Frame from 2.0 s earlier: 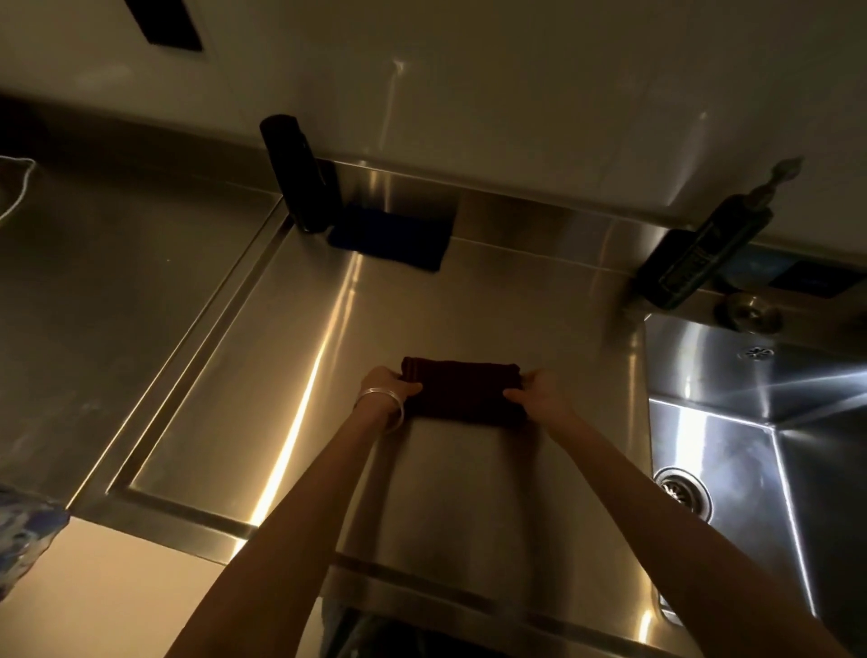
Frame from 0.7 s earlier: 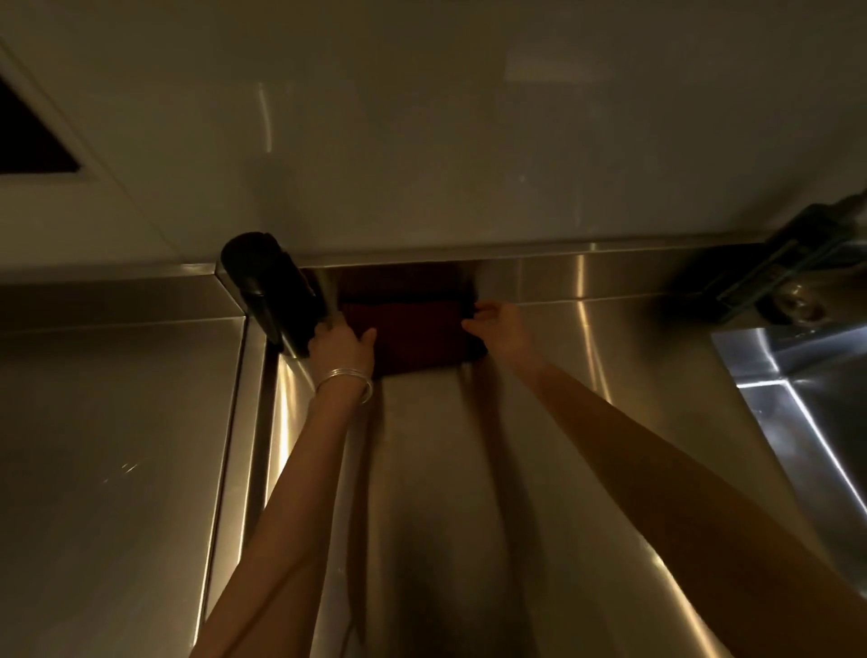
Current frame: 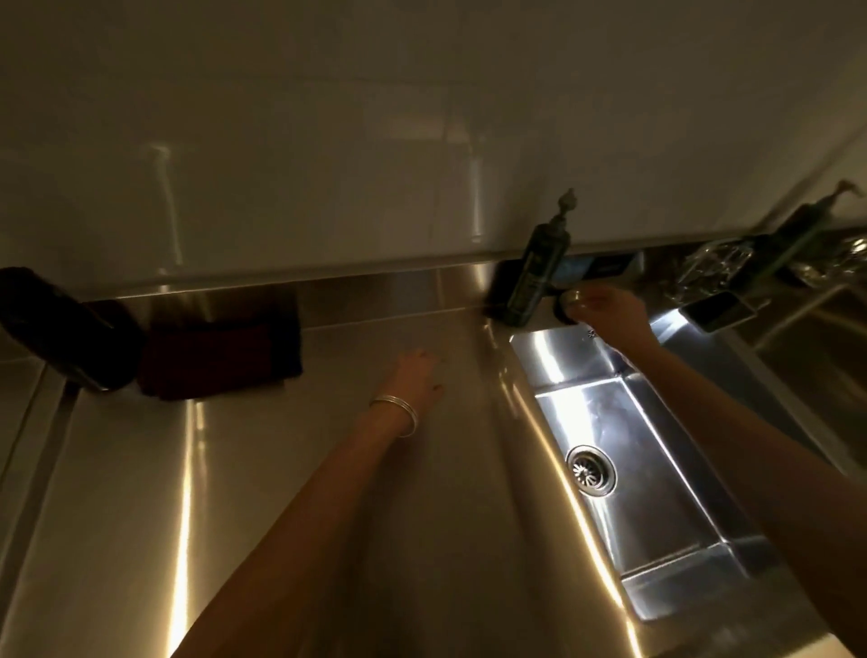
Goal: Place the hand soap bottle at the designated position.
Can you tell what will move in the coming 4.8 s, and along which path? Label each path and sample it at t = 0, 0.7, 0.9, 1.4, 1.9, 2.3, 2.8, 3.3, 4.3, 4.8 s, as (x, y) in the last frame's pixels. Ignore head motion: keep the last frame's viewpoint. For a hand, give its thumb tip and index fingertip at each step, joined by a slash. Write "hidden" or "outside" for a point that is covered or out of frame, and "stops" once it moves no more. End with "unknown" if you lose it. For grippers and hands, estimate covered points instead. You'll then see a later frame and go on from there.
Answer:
dark green pump soap bottle: (536, 271) (532, 274) (520, 285) (377, 301) (310, 291) (302, 291) (299, 298) stops
left hand: (439, 381)/(441, 355) (475, 376)/(465, 357) (476, 365)/(454, 331) (401, 363)/(362, 335) (333, 338)/(300, 326) (329, 335)/(294, 322) (383, 368)/(369, 351) (692, 436)/(668, 383) outside outside/(861, 303)
right hand: (568, 312)/(575, 306) (530, 265)/(540, 236) (512, 267)/(527, 236) (362, 286)/(377, 254) (296, 287)/(307, 263) (290, 290)/(297, 248) (481, 330)/(495, 287) (828, 449)/(848, 390) outside outside

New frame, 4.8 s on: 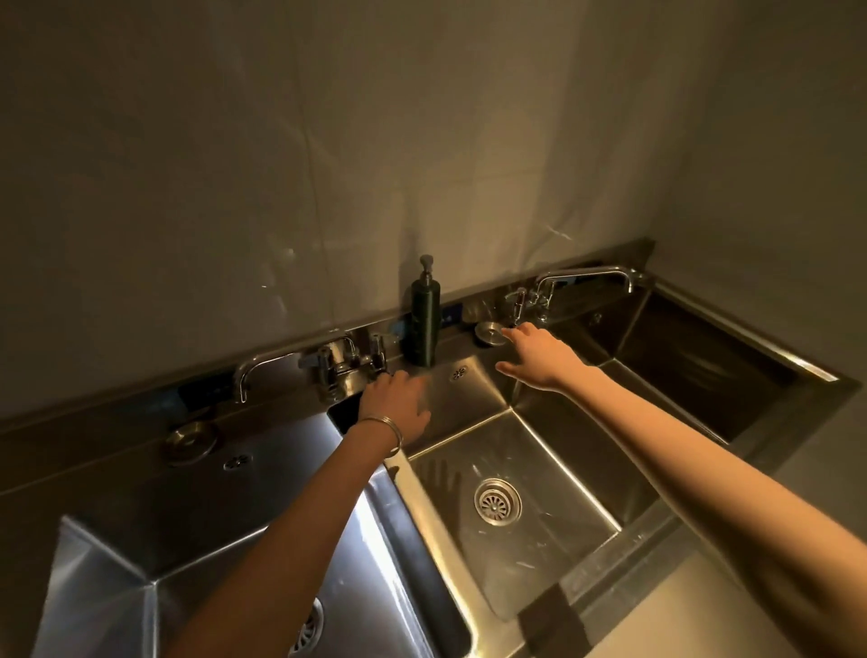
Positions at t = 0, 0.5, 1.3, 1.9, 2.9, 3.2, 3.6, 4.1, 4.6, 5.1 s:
dark green pump soap bottle: (425, 320) (425, 320) (447, 315) (504, 382) outside outside outside outside outside outside
left hand: (427, 408)/(419, 380) (431, 395)/(417, 375) (453, 381)/(423, 357) (511, 448)/(477, 411) outside outside outside outside outside outside
right hand: (494, 364)/(502, 324) (439, 305)/(446, 285) (439, 285)/(457, 282) (496, 323)/(525, 328) (161, 618)/(183, 558) outside outside outside outside outside

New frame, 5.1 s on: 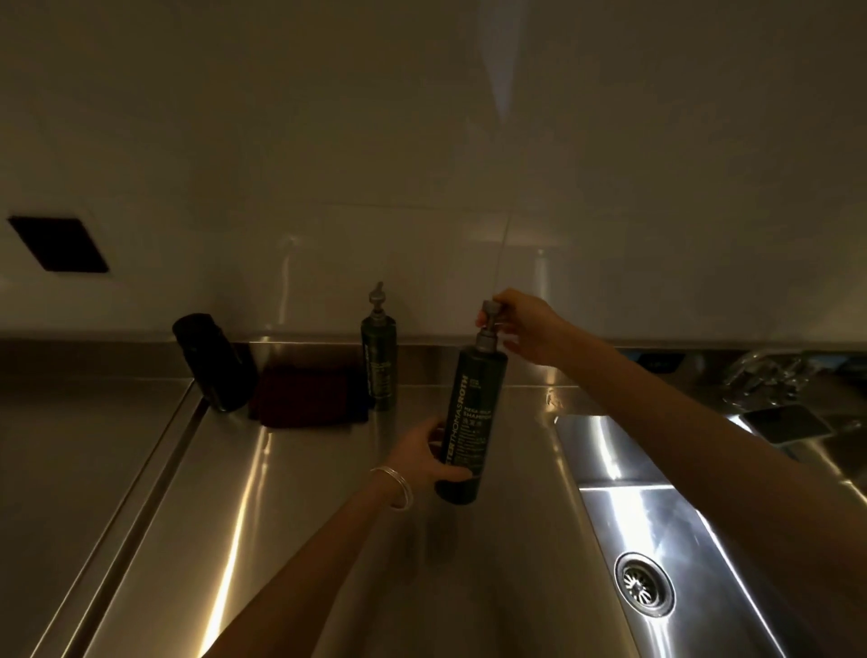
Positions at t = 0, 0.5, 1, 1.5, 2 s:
dark green pump soap bottle: (471, 422) (446, 400) (416, 366) stops
left hand: (468, 476)/(457, 426) (439, 453)/(437, 409) (419, 412)/(404, 376) (419, 421)/(409, 401) (418, 420)/(413, 405)
right hand: (492, 301)/(484, 312) (473, 308)/(453, 323) (416, 350)/(422, 321) stops

